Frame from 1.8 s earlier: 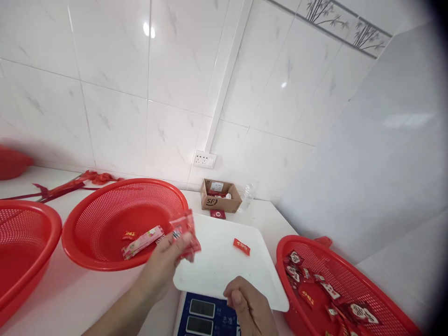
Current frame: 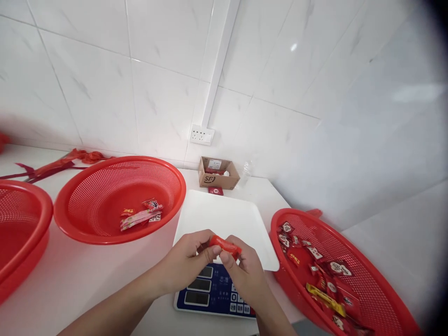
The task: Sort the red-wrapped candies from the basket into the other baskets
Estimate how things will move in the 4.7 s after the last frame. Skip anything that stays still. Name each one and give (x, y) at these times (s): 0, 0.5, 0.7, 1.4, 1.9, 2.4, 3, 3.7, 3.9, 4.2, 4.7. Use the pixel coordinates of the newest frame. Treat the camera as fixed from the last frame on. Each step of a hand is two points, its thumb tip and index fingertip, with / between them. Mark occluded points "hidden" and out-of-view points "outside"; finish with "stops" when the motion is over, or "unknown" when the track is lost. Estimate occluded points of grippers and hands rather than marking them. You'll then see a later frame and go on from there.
small red candy with yellow lettering: (225, 245) (226, 250) (208, 225) (128, 211) stops
dark red packet with white lettering: hidden hidden hidden hidden hidden hidden hidden hidden (329, 252) (336, 250) (321, 233)
left hand: (223, 245)/(220, 257) (223, 250)/(218, 255) (204, 220)/(202, 224) (183, 198)/(192, 188) (184, 201)/(190, 193) (188, 204)/(192, 196) (190, 207)/(192, 200) (193, 206)/(195, 202) (193, 205)/(194, 202) (194, 205)/(196, 201) (213, 218)/(216, 217)
right hand: (219, 248)/(222, 263) (219, 251)/(223, 269) (222, 255)/(219, 266) (311, 298)/(294, 268) (325, 260)/(333, 251) (290, 239)/(292, 228) (311, 258)/(308, 254) (305, 256)/(304, 255) (313, 249)/(314, 249) (317, 247)/(322, 249) (296, 225)/(301, 226)

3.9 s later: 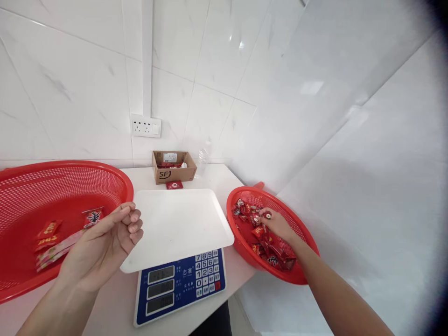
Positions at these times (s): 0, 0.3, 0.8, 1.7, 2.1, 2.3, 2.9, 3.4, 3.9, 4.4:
dark red packet with gold lettering: hidden hidden (236, 203) (142, 206) (162, 208) (162, 208) (162, 208) (162, 208) (172, 220) (160, 231)
dark red packet with white lettering: (267, 216) (270, 213) (255, 205) (182, 224) (163, 227) (170, 234) (189, 206) stops
dark red packet with white emblem: hidden hidden hidden (134, 228) (146, 230) (152, 236) (143, 214) (149, 225) (154, 234) hidden
left hand: (131, 212)/(130, 208) (132, 212)/(131, 207) (156, 220)/(162, 217) (141, 206)/(142, 200) (164, 227)/(168, 220) (169, 236)/(174, 227) (153, 214)/(155, 210) (146, 221)/(161, 214) (148, 229)/(165, 220) (163, 225)/(165, 227)
right hand: (258, 216)/(259, 216) (260, 214)/(264, 214) (240, 202)/(245, 201) (180, 219)/(181, 210) (177, 224)/(172, 218) (181, 221)/(179, 227) (193, 218)/(188, 209) (164, 229)/(159, 220) (181, 227)/(174, 221) (179, 219)/(174, 212)

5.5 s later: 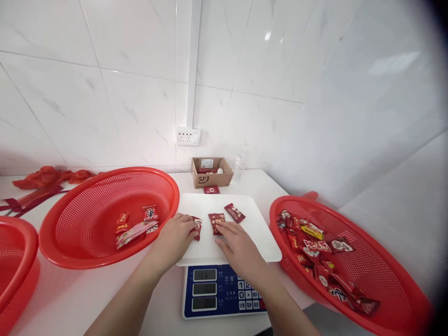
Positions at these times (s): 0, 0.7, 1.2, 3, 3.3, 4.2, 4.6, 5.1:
dark red packet with gold lettering: (217, 223) (215, 213) stops
dark red packet with white lettering: (234, 213) (234, 221) (229, 233) (232, 228) stops
dark red packet with white emblem: (196, 227) (199, 217) (203, 220) (197, 226) (201, 221) stops
red and dark brown candy: hidden hidden hidden hidden (241, 244) (206, 238) (205, 238) (208, 243)
small red candy with yellow lettering: hidden hidden hidden (314, 246) (266, 250) (222, 238) stops
bright red packet with white circle: hidden hidden hidden hidden (273, 282) (241, 264) (253, 253) (246, 239)
left hand: (196, 229)/(200, 233) (202, 234)/(208, 224) (208, 239)/(212, 227) (209, 230)/(210, 218) (229, 252)/(232, 229) (208, 237)/(215, 224) (209, 237)/(213, 227) (210, 234)/(215, 223)
right hand: (218, 236)/(213, 224) (230, 232)/(228, 224) (221, 236)/(219, 219) (314, 246)/(313, 242) (254, 252)/(262, 249) (225, 232)/(223, 227) (245, 221)/(243, 216) (245, 217)/(242, 212)

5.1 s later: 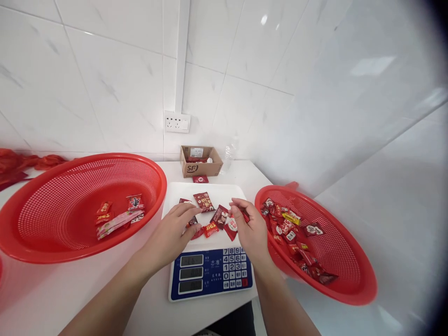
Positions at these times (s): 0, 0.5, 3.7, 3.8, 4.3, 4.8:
red and dark brown candy: (195, 231) (189, 234) (178, 229) (178, 229) (181, 232) (145, 214)
bright red packet with white circle: (232, 226) (204, 220) (198, 217) stops
red plastic mesh basket: (83, 206) (83, 206) (110, 184) (117, 182) stops
left hand: (197, 222)/(202, 212) (192, 219)/(197, 207) (151, 203)/(146, 197) (159, 201)/(155, 193) (189, 239)/(196, 216) (179, 189)/(176, 178)
right hand: (232, 205)/(229, 200) (214, 228)/(209, 216) unknown

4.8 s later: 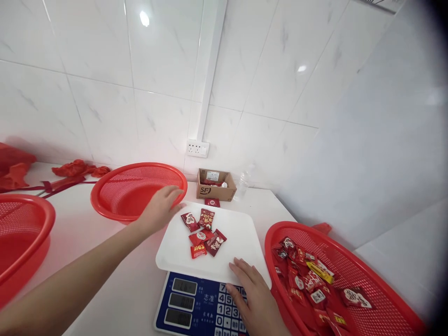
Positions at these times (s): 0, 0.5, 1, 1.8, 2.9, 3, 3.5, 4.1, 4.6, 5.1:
dark red packet with gold lettering: (206, 218) (206, 218) (206, 218) (232, 235) hidden hidden hidden (160, 198) stops
dark red packet with white lettering: (216, 243) (216, 243) (216, 243) (231, 250) hidden hidden hidden hidden (163, 205) (163, 205)
red and dark brown candy: (152, 219) (128, 196) stops
long yellow candy: (320, 272) (320, 272) (320, 272) (320, 272) (320, 272) (320, 272) (320, 272) (320, 272) (320, 272) (314, 264)
left hand: (186, 206)/(186, 195) (210, 237)/(217, 218) (189, 199)/(194, 198) (242, 267)/(239, 242) (196, 191)/(199, 189) (187, 182)/(189, 181) (170, 201)/(169, 197) (197, 216)/(197, 205) (195, 224)/(197, 213) (193, 222)/(195, 212)
right hand: (230, 282)/(228, 264) (231, 283)/(228, 266) (230, 283)/(228, 265) (230, 283)/(228, 264) (229, 286)/(227, 269) (229, 286)/(227, 269) (230, 286)/(228, 268) (293, 289)/(286, 269) (280, 288)/(271, 261) (303, 261)/(303, 254)

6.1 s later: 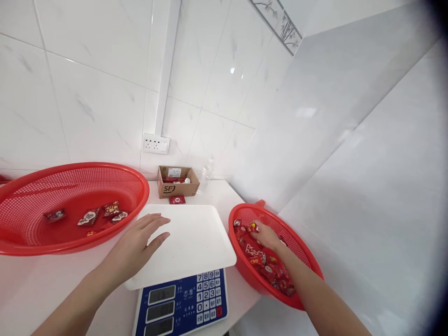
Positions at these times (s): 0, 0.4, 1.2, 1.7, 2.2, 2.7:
long yellow candy: (254, 227) (237, 207) (191, 231) (191, 230) (194, 233) (194, 233)
red and white patterned packet: hidden (231, 222) (169, 236) (165, 235) (161, 235) (161, 224)
long dark red candy with gold print: hidden hidden (187, 242) (175, 248) (177, 247) (191, 242)
left hand: (167, 233)/(168, 223) (168, 236)/(171, 225) (170, 261)/(180, 245) (163, 254)/(174, 243) (156, 238)/(168, 228) (160, 223)/(157, 204)
right hand: (248, 229)/(248, 225) (229, 213)/(229, 206) (198, 246)/(193, 230) (201, 234)/(194, 227) (182, 253)/(172, 242) (188, 243)/(184, 239)

